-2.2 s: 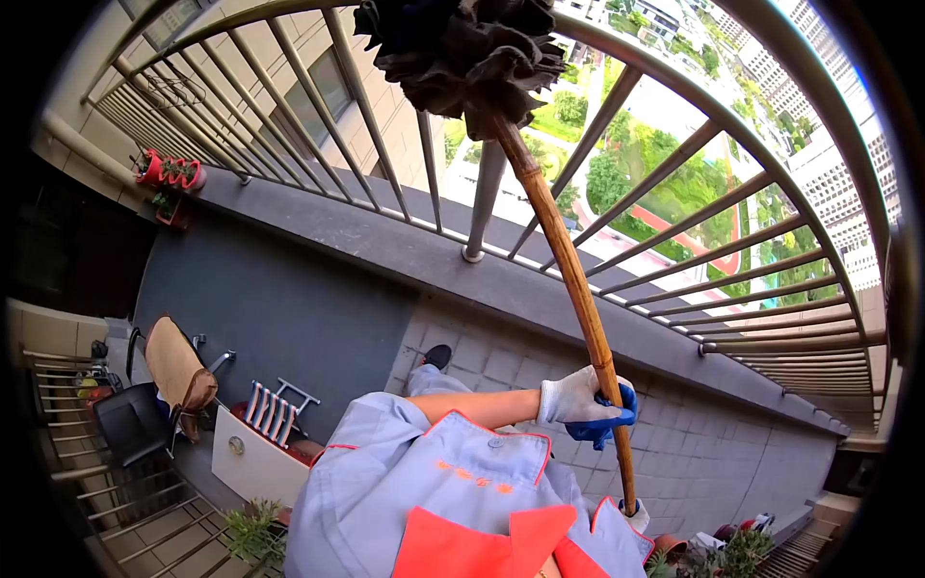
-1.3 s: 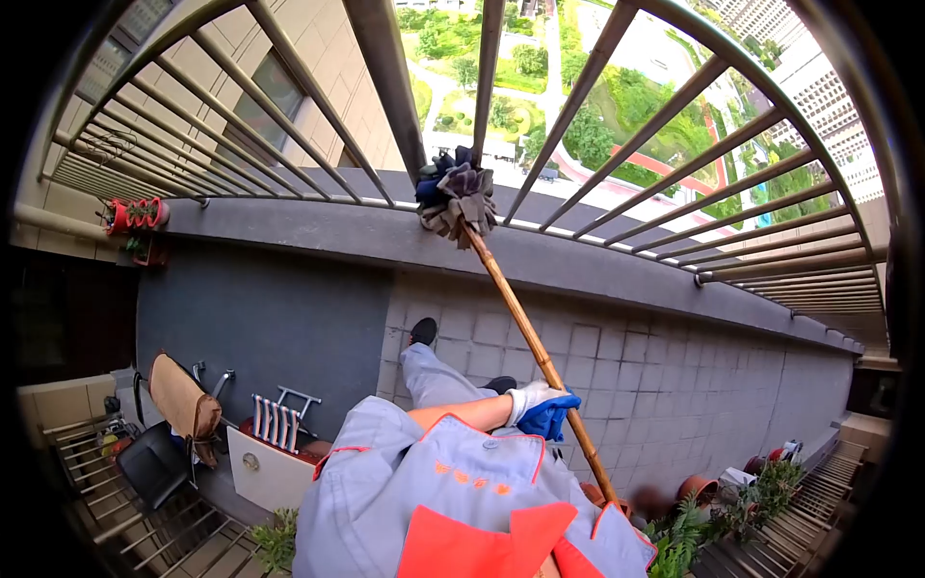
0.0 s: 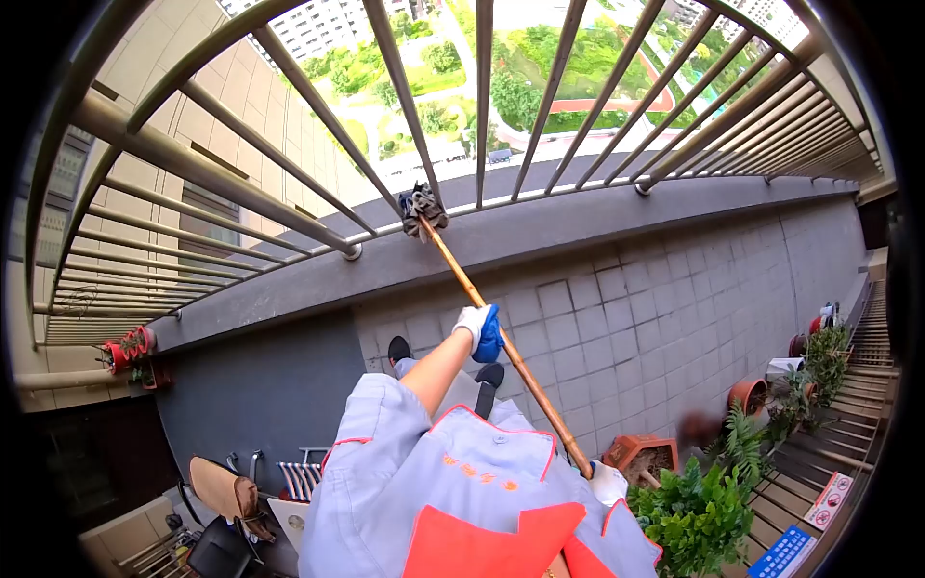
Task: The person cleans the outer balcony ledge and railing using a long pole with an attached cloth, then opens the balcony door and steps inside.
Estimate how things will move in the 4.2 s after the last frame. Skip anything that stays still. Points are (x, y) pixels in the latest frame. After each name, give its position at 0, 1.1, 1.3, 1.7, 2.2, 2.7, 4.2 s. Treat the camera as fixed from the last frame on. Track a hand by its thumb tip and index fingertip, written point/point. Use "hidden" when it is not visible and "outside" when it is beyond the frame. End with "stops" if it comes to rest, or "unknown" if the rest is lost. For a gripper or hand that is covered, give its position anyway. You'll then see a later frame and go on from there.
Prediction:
bamboo-handled rag mop: (484, 311) (592, 309) (602, 292) (635, 294) (671, 288) (684, 285) (738, 263)
blue cloth: (490, 338) (568, 306) (608, 340) (612, 296) (657, 299) (679, 314) (740, 287)
left hand: (496, 306)/(494, 317) (577, 276)/(576, 287) (616, 307)/(617, 317) (623, 277)/(621, 283) (666, 272)/(664, 283) (687, 290)/(687, 296) (746, 289)/(747, 290)
right hand: (581, 477)/(591, 473) (659, 440)/(665, 439) (709, 460)/(716, 460) (714, 415)/(719, 416) (748, 426)/(750, 427) (762, 444)/(765, 445) (804, 379)/(805, 379)

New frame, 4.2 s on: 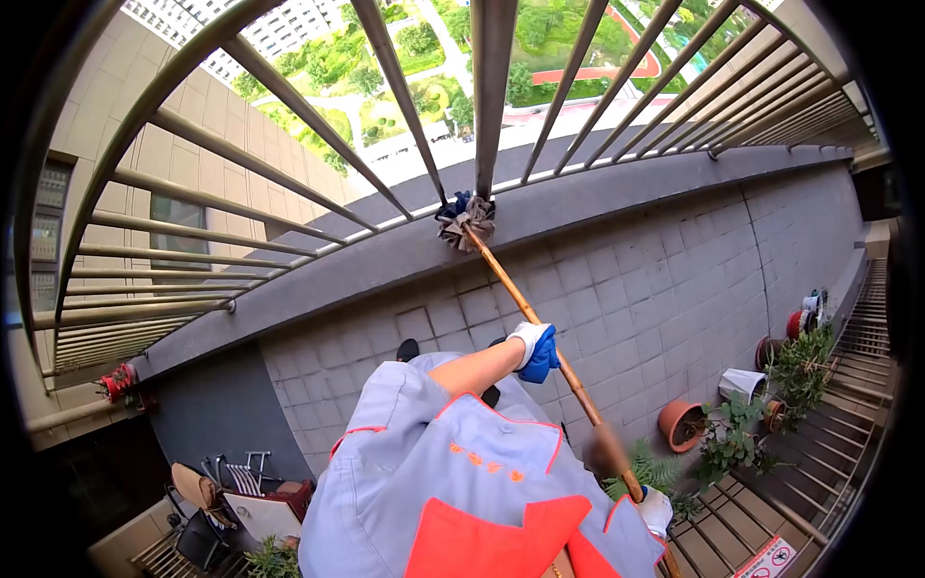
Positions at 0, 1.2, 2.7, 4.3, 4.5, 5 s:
bamboo-handled rag mop: (536, 324) (229, 259) (267, 292) (404, 297) (433, 285) (423, 236)
blue cloth: (539, 357) (252, 313) (287, 322) (433, 314) (458, 308) (500, 277)
left hand: (555, 357)/(552, 362) (228, 281)/(235, 284) (276, 292)/(280, 297) (450, 310)/(440, 312) (476, 299)/(462, 301) (491, 245)/(491, 251)
right hand: (632, 504)/(640, 502) (502, 292)/(509, 288) (496, 289)/(506, 282) (617, 361)/(627, 352) (654, 338)/(656, 332) (669, 323)/(676, 322)

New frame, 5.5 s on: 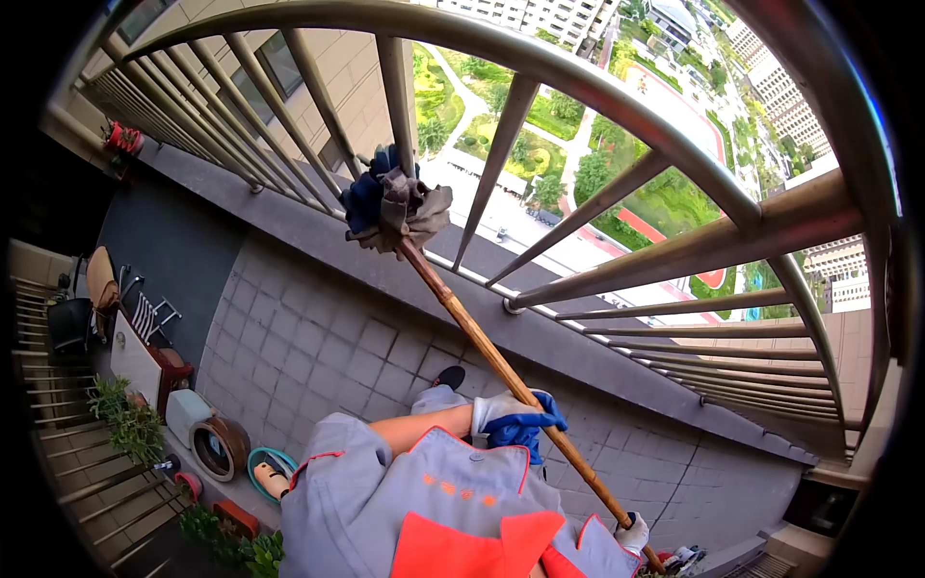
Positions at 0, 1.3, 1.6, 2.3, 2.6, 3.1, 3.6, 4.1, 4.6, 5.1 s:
bamboo-handled rag mop: (488, 351) (565, 349) (521, 408) (566, 416) (554, 448) (575, 448) (591, 465) (614, 476) (629, 500) (663, 496)
blue cloth: (517, 431) (603, 485) (522, 433) (576, 491) (549, 479) (562, 477) (570, 487) (592, 490) (619, 487) (652, 484)
left hand: (546, 426)/(550, 426) (625, 484)/(626, 487) (537, 444)/(535, 443) (601, 483)/(599, 483) (559, 485)/(555, 484) (582, 461)/(575, 469) (588, 471)/(584, 477) (601, 489)/(597, 488) (635, 479)/(632, 485) (657, 486)/(656, 489)
right hand: (621, 519)/(625, 519) (615, 550)/(617, 548) (594, 552)/(598, 550) (592, 576)/(595, 576) outside outside outside outside outside outside

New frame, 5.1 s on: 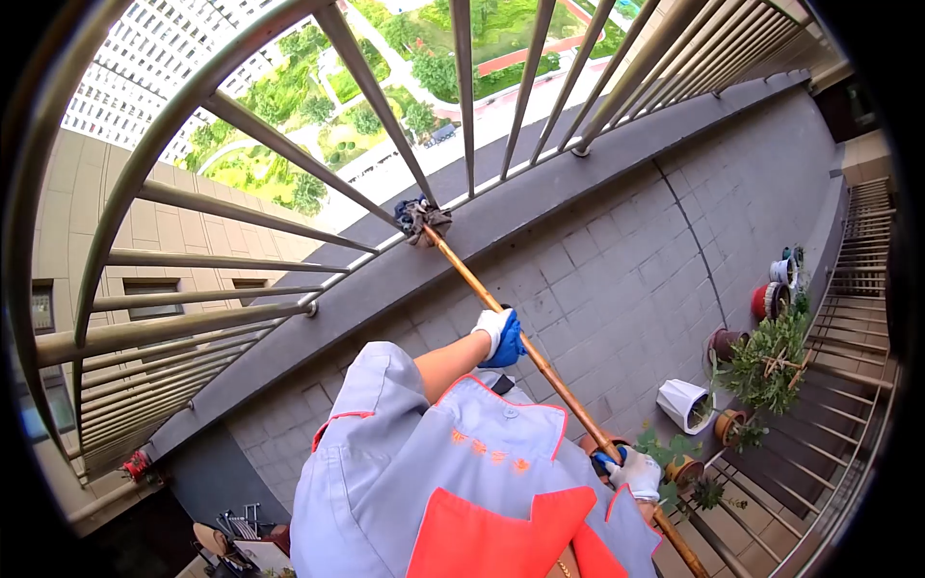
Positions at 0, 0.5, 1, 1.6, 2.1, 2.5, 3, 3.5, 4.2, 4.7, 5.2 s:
bamboo-handled rag mop: (529, 347) (553, 320) (594, 296) (653, 281) (669, 272) (678, 245) (621, 243) (358, 214) (350, 235) (427, 280) (301, 268)
blue cloth: (506, 342) (530, 318) (572, 295) (633, 279) (649, 269) (659, 242) (650, 263) (539, 230) (481, 253) (464, 281) (388, 275)
left hand: (523, 334)/(520, 342) (548, 302)/(547, 310) (589, 278)/(586, 284) (633, 253)/(639, 261) (655, 250)/(657, 257) (670, 226)/(671, 235) (660, 261)/(654, 263) (514, 189)/(515, 190) (448, 220)/(450, 223) (436, 256)/(449, 261) (360, 254)/(365, 255)
right hand: (604, 466)/(624, 465) (624, 449)/(642, 451) (663, 423)/(676, 424) (719, 385)/(726, 388) (729, 376)/(734, 380) (733, 355)/(739, 359) (760, 278)/(767, 272) (660, 206)/(664, 204) (638, 210)/(647, 207) (607, 246)/(613, 232) (573, 223)/(583, 215)

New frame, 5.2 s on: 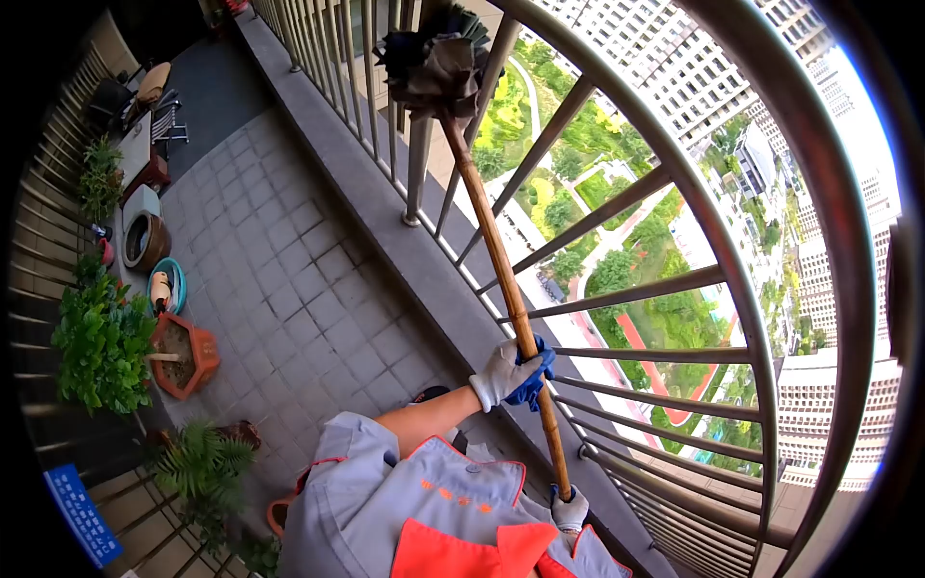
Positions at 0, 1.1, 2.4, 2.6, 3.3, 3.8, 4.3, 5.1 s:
bamboo-handled rag mop: (500, 260) (607, 423) (522, 500) (556, 514) (524, 517) (617, 507) (531, 535) (549, 550)
blue cloth: (529, 383) (584, 574) (514, 526) (543, 570) (507, 533) outside (516, 555) (527, 572)
left hand: (547, 357)/(542, 357) (605, 571)/(604, 573) (522, 539)/(519, 534) outside (502, 547)/(503, 542) outside (531, 557)/(528, 559) (556, 561)/(543, 564)
right hand: (556, 489)/(562, 494) outside outside outside outside outside outside outside

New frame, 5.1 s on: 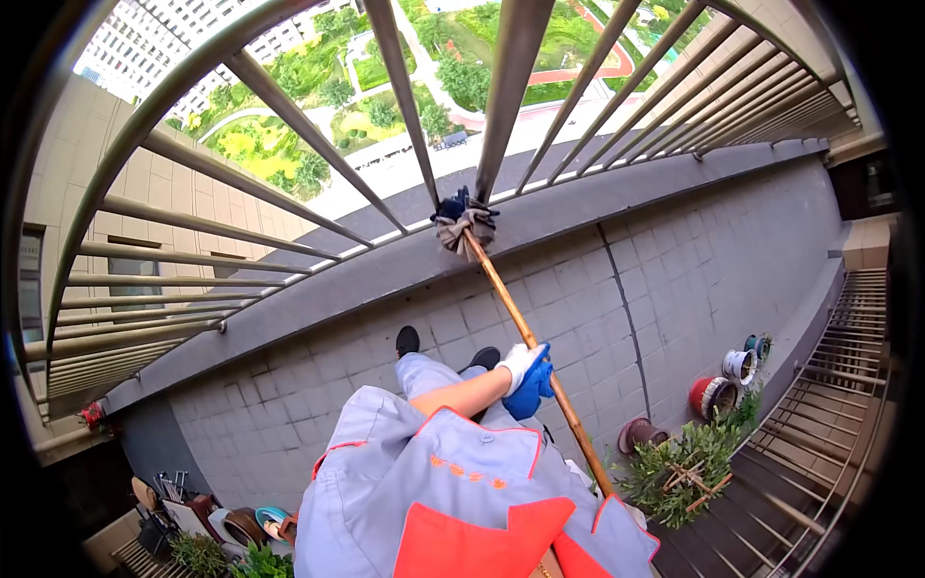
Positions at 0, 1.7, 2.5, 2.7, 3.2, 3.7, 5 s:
bamboo-handled rag mop: (528, 337) (657, 280) (683, 281) (697, 276) (709, 279) (733, 264) (772, 232)
blue cloth: (530, 386) (631, 278) (681, 306) (677, 288) (694, 297) (728, 289) (764, 243)
left hand: (543, 340)/(539, 356) (642, 273)/(638, 276) (683, 277)/(685, 284) (684, 257)/(683, 265) (707, 276)/(701, 283) (727, 265)/(732, 272) (763, 221)/(762, 230)
right hand: (600, 510)/(607, 503) (740, 390)/(740, 389) (766, 417)/(768, 419) (760, 400)/(761, 403) (767, 415)/(766, 416) (803, 373)/(802, 376) (826, 314)/(826, 316)

